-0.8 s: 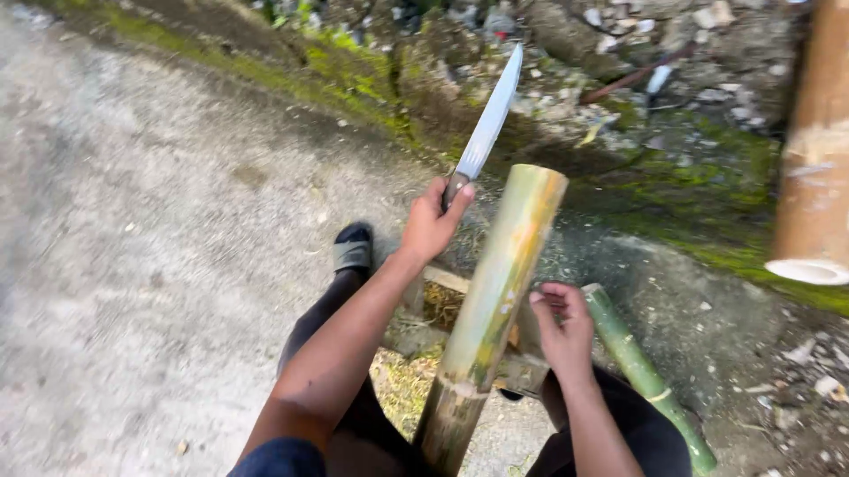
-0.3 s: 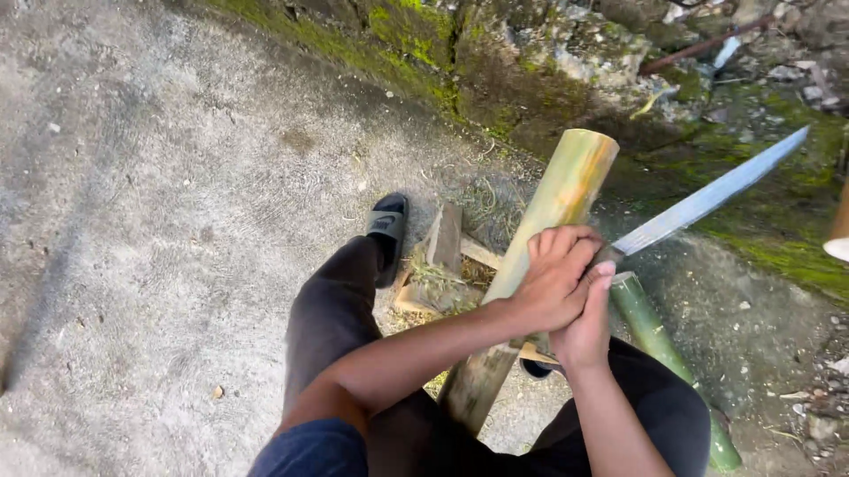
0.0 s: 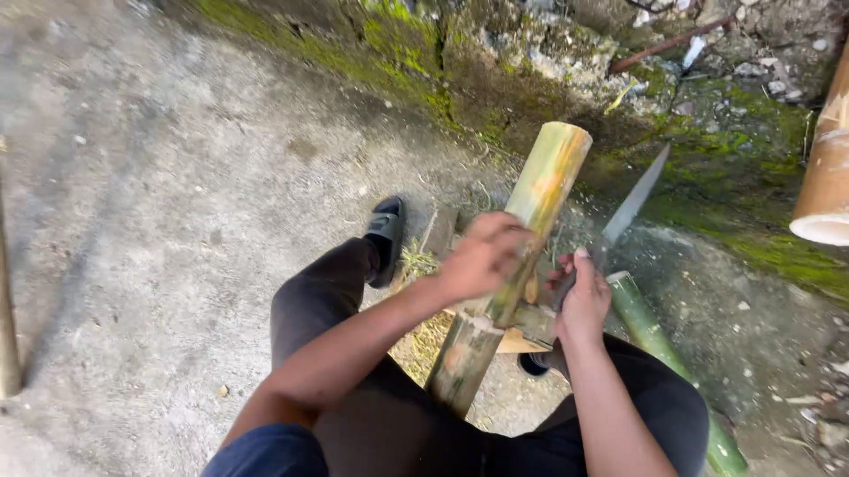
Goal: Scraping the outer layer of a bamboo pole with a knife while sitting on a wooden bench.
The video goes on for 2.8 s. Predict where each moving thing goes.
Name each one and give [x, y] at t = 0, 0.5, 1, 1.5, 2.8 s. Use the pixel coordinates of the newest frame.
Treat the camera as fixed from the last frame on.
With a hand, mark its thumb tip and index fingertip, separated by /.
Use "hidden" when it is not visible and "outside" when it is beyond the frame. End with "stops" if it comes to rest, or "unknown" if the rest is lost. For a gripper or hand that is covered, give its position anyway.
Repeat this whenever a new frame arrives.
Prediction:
knife with dark handle: [617, 223] [618, 226] [621, 227] [620, 223] [582, 133]
clump of bamboo shavings: [418, 264] [421, 255] [409, 239] [411, 165] [411, 165]
left hand: [514, 263]/[532, 236] [454, 299]/[464, 276] [419, 188]/[418, 184] [501, 259]/[477, 270] [578, 121]/[525, 131]
right hand: [583, 254]/[573, 268] [588, 246]/[580, 261] [590, 243]/[584, 258] [578, 247]/[573, 257] [608, 96]/[619, 121]

